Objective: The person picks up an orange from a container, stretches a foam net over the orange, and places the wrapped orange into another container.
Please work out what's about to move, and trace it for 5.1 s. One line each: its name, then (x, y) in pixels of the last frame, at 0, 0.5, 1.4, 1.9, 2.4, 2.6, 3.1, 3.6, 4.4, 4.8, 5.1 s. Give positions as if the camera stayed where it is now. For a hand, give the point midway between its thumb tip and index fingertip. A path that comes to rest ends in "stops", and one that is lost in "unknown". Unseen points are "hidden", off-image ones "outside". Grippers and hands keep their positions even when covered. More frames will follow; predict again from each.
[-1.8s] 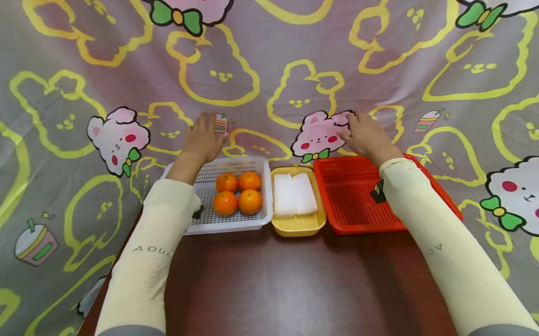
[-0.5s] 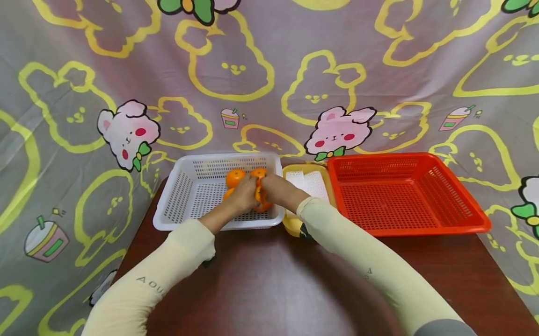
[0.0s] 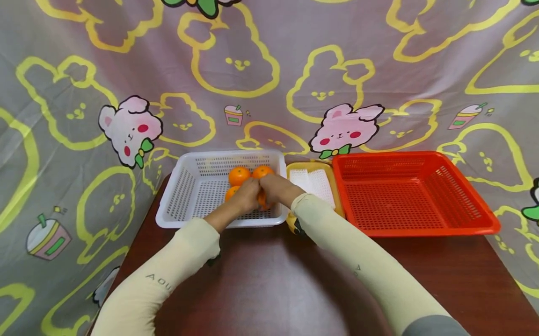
orange: (263, 198) (263, 185) (291, 190) (312, 214) (319, 241) (321, 249) (318, 258) stops
left hand: (261, 198) (264, 186) (292, 192) (312, 216) (319, 244) (319, 253) (318, 260) stops
right hand: (263, 203) (264, 190) (296, 190) (321, 215) (330, 242) (331, 250) (328, 260) (328, 261) (326, 259) (325, 259) (319, 235)

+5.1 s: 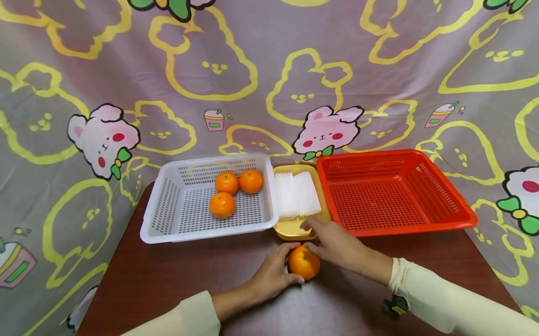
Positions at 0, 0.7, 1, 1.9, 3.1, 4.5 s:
white foam net sleeve: (307, 193) (307, 193) (305, 198) (299, 185) (308, 229) (306, 238)
left hand: (302, 263) (303, 263) (302, 262) (302, 261) (300, 229) (304, 228)
right hand: (304, 239) (290, 189) (290, 190) (304, 186) (312, 229) (307, 237)

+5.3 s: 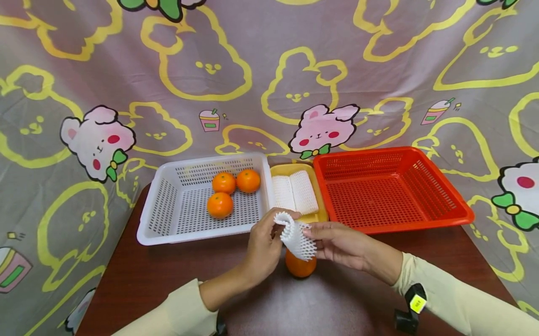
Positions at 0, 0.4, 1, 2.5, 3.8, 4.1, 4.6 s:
orange: (301, 261) (301, 261) (301, 261) (301, 261) (299, 256) (299, 254) (296, 247)
white foam net sleeve: (296, 236) (296, 234) (302, 233) (302, 257) (300, 259) (300, 257) (297, 250)
left hand: (294, 223) (294, 222) (294, 225) (281, 241) (282, 246) (282, 242) unknown
right hand: (300, 234) (298, 231) (300, 229) (313, 240) (315, 244) (314, 241) (310, 236)

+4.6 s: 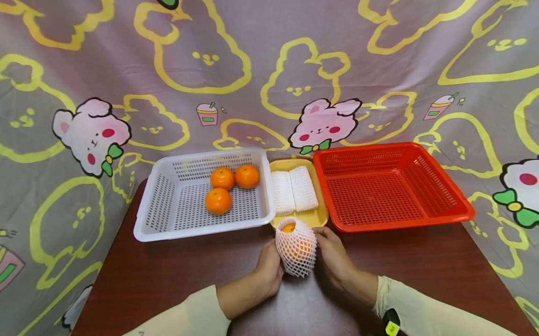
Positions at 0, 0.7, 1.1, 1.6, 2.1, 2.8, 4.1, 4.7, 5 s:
orange: (296, 245) (302, 242) (308, 232) (307, 233) (321, 221) (350, 169) (341, 177) stops
white foam net sleeve: (296, 247) (302, 245) (308, 236) (307, 236) (321, 224) (347, 169) (340, 178) stops
right hand: (310, 233) (309, 239) (314, 231) (311, 233) (324, 221) (349, 171) (339, 178) stops

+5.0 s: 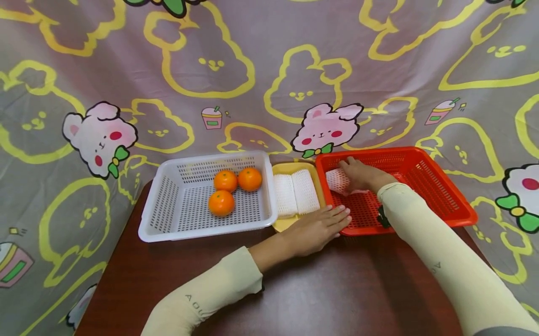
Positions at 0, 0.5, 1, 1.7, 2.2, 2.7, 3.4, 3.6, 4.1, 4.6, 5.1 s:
orange: (221, 203) (221, 203) (221, 203) (221, 202) (220, 200) (230, 191) (273, 205) (286, 214) (305, 240) (310, 265) (310, 266)
left hand: (344, 228) (277, 202) (210, 190) (218, 201) (219, 201) (227, 192) (268, 204) (281, 213) (301, 240) (307, 265) (309, 267)
right hand: (341, 180) (333, 170) (260, 179) (229, 205) (226, 203) (234, 193) (280, 204) (292, 214) (312, 244) (316, 267) (316, 269)

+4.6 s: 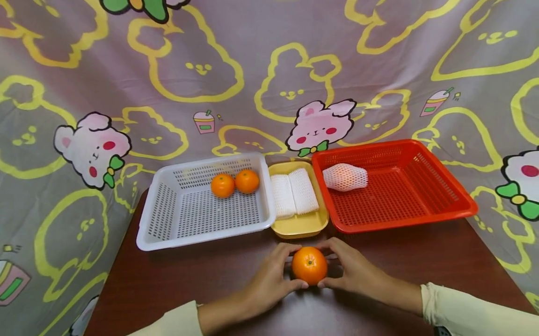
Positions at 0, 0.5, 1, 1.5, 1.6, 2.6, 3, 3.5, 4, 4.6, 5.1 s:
white foam net sleeve: (283, 195) (283, 195) (283, 195) (283, 195) (283, 195) (283, 195) (283, 195) (271, 193) (275, 190) (280, 203) (299, 237)
right hand: (315, 267) (316, 270) (315, 267) (314, 265) (314, 265) (288, 199) (282, 191) (282, 189) (286, 183) (302, 193) (318, 226)

